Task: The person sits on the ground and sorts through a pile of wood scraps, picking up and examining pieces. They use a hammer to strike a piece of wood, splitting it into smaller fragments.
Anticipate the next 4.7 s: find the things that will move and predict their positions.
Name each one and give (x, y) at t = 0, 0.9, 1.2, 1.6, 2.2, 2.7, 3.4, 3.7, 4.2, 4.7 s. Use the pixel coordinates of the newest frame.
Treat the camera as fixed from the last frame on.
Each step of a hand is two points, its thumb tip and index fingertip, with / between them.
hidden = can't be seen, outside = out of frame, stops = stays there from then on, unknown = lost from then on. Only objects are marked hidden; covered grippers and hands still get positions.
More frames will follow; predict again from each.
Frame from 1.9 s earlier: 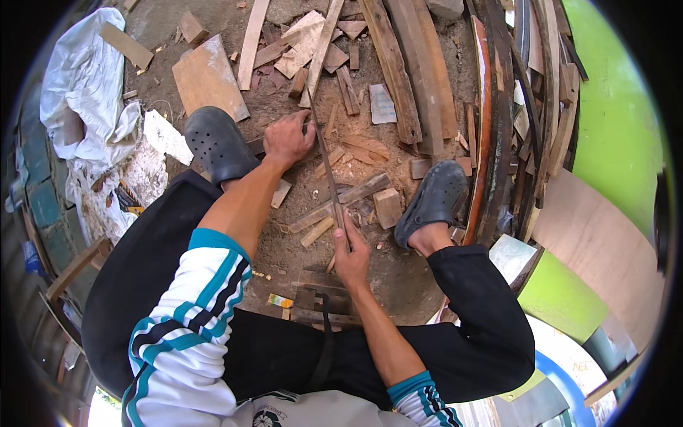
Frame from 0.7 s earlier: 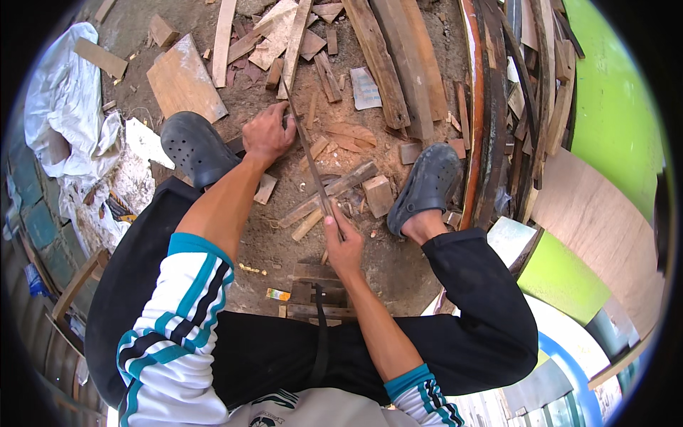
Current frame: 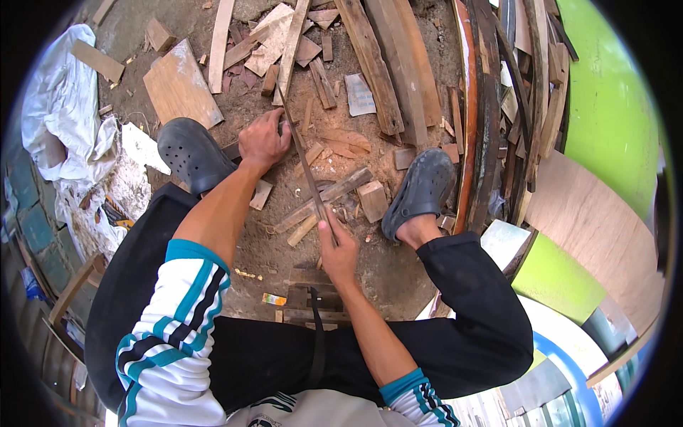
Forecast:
hand saw with wooden handle: (311, 179) (309, 173) (308, 173) (307, 179) (318, 197) (327, 212) (322, 234) (317, 216) (321, 212) (323, 227)
left hand: (285, 122)/(279, 109) (282, 118)/(280, 112) (281, 117)/(280, 111) (282, 117)/(280, 112) (280, 116)/(278, 113) (281, 115)/(280, 114) (288, 111)/(254, 109) stops
right hand: (322, 222)/(330, 208) (322, 215)/(330, 200) (321, 220)/(330, 206) (321, 230)/(331, 216) (332, 244)/(339, 232) (340, 275)/(354, 241) (336, 298)/(348, 266) (336, 271)/(343, 240) (345, 269)/(349, 241) (346, 287)/(352, 257)

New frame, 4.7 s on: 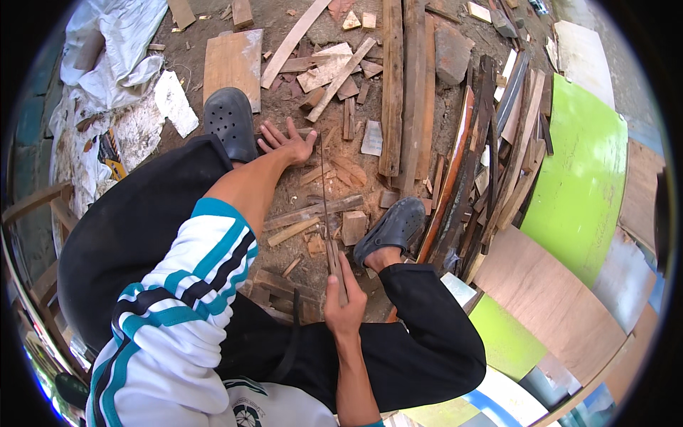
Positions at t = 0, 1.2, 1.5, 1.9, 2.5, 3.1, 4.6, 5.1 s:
hand saw with wooden handle: (327, 222) (390, 260) (406, 287) (365, 277) (337, 237) (337, 231) (424, 316) (434, 276)
short dark wooden batten: (261, 140) (261, 140) (274, 140) (271, 128) (281, 143) (281, 143) (281, 146) (277, 142)
right hand: (333, 276)/(341, 255) (389, 323)/(405, 301) (400, 333)/(417, 310) (354, 316)/(369, 290) (327, 276)/(337, 255) (330, 265)/(339, 244) (418, 358)/(432, 335) (437, 311)/(448, 289)

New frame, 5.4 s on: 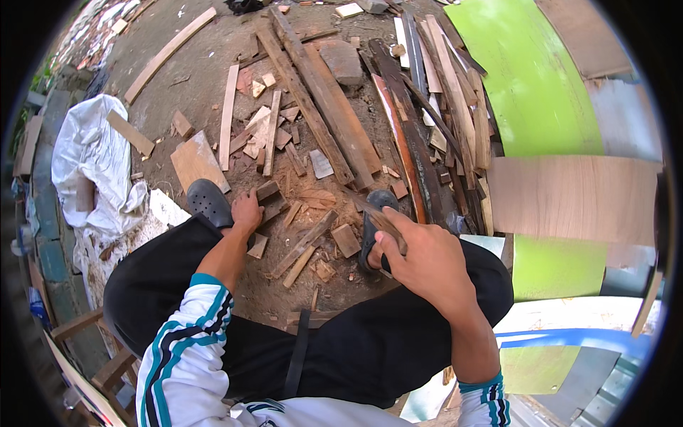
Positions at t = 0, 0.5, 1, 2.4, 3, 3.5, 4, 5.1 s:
hand saw with wooden handle: (375, 215) (359, 217) (309, 218) hidden hidden (266, 217) hidden (321, 201)
short dark wooden batten: (248, 202) (248, 203) (271, 219) (265, 264) (283, 256) (219, 260) (266, 220) (180, 261)
left hand: (262, 209)/(253, 190) (261, 208)/(255, 186) (250, 170)/(266, 147) (320, 278)/(340, 231) (335, 228)/(306, 182) (351, 298)/(358, 224) (322, 249)/(297, 168) (265, 165)/(271, 162)
right hand: (386, 238)/(394, 219) (372, 247)/(379, 235) (307, 241)/(332, 231) (327, 261)/(347, 245) (325, 243)/(351, 237) (326, 243)/(337, 231) (346, 232)/(362, 228) (331, 193)/(335, 222)

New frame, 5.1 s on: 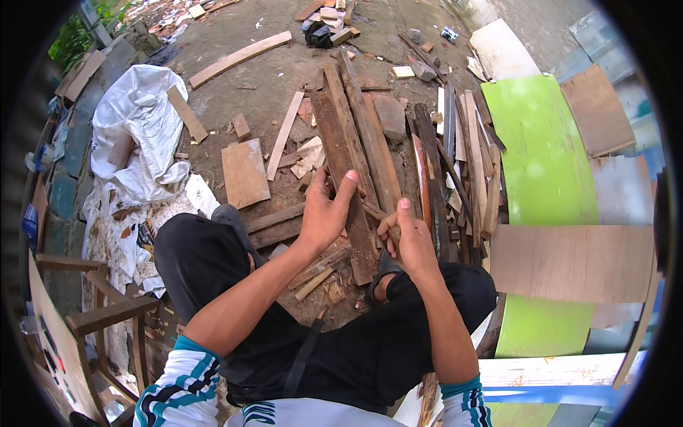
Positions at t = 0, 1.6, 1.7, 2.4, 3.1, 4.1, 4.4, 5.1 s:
hand saw with wooden handle: (377, 213) (361, 234) (362, 236) (367, 210) (360, 218) stops
short dark wooden batten: (344, 187) (336, 219) (334, 219) (308, 220) (282, 242) (356, 239) (378, 252) (337, 250)
long dark plank with reddish-brown face: (435, 197) (435, 197) (435, 197) (435, 197) (435, 197) (435, 197) (435, 197) (445, 275)
left hand: (355, 171)/(350, 174) (309, 180)/(320, 187) (318, 185)/(329, 194) (288, 190)/(312, 201) (282, 216)/(271, 213) (377, 223)/(367, 224) (403, 243)/(390, 238) (362, 247)/(347, 246)
right hand: (389, 207)/(380, 234) (354, 253)/(367, 256) (354, 254)/(366, 258) (371, 242)/(367, 231) (364, 260)/(361, 255) (398, 278)/(399, 282) (408, 280)/(408, 277) (420, 334)/(441, 331)

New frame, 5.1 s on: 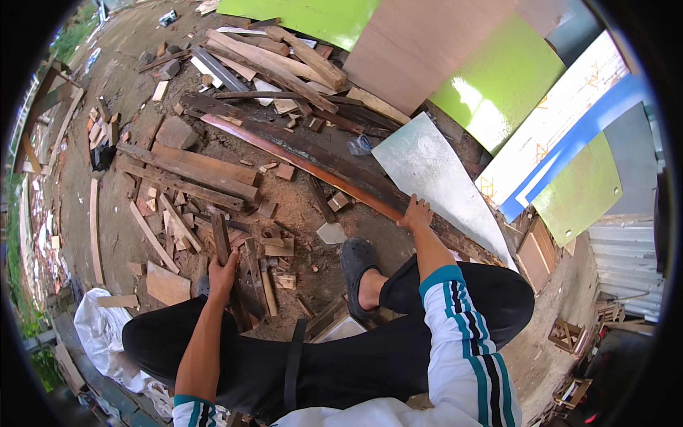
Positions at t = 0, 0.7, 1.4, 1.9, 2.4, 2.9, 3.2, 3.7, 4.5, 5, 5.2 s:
short dark wooden batten: (228, 272) (260, 244) (257, 250) (257, 249) (259, 238) (235, 247) (202, 269) (201, 291) (205, 288) (207, 279) (207, 279)
long dark plank with reddish-brown face: (336, 169) (350, 184) (339, 189) (309, 169) stops
long white and blue plywood sheet: (448, 197) (448, 197) (448, 197) (454, 200) (457, 181) (350, 130) (244, 144) (184, 179) (188, 70) (193, 90) (178, 154)
left hand: (237, 249)/(236, 258) (277, 228)/(268, 234) (272, 236)/(262, 241) (271, 232)/(263, 237) (274, 222)/(267, 224) (237, 227)/(236, 231) (180, 250)/(199, 253) (178, 281)/(194, 280) (184, 275)/(199, 276) (187, 261)/(202, 267) (191, 258)/(203, 262)
right hand: (400, 221)/(415, 197) (393, 221)/(404, 214) (388, 211)/(405, 213) (443, 217)/(434, 220) (453, 195)/(450, 193) (370, 146)/(369, 147) (296, 157)/(295, 156) (247, 184)/(252, 178) (263, 128)/(277, 120) (268, 106)/(262, 86) (253, 165)/(246, 149)

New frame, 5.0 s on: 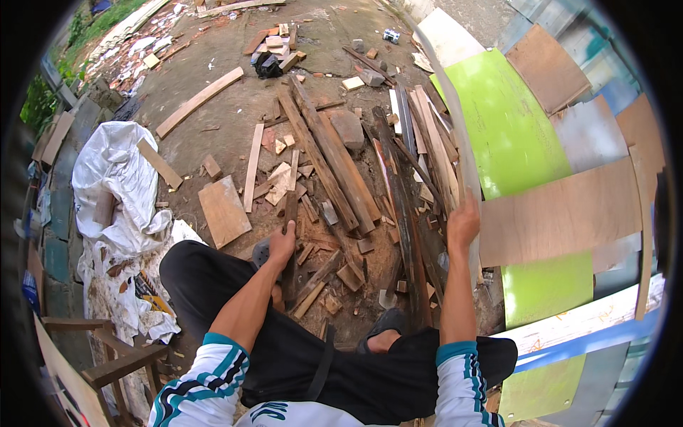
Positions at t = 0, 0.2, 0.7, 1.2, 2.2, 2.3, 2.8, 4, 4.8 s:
short dark wooden batten: (289, 247) (289, 246) (297, 252) (287, 255) (316, 252) (319, 253) (319, 256) (321, 252) (343, 255)
long white and blue plywood sheet: (461, 160) (415, 175) (389, 181) (380, 181) (366, 182) (363, 181) (359, 185) (359, 189) (369, 191)
left hand: (292, 220)/(293, 235) (296, 221)/(296, 232) (300, 224)/(300, 236) (297, 228)/(295, 239) (328, 233)/(319, 238) (329, 235)/(319, 238) (328, 240)/(312, 243) (328, 231)/(311, 238) (346, 226)/(335, 239)
right hand: (461, 203)/(467, 189) (406, 217)/(410, 202) (426, 289)/(431, 296) (409, 285)/(406, 292) (368, 273)/(358, 276) (364, 274)/(355, 276) (368, 282)/(355, 285) (361, 287)/(347, 299) (348, 296)/(341, 303)

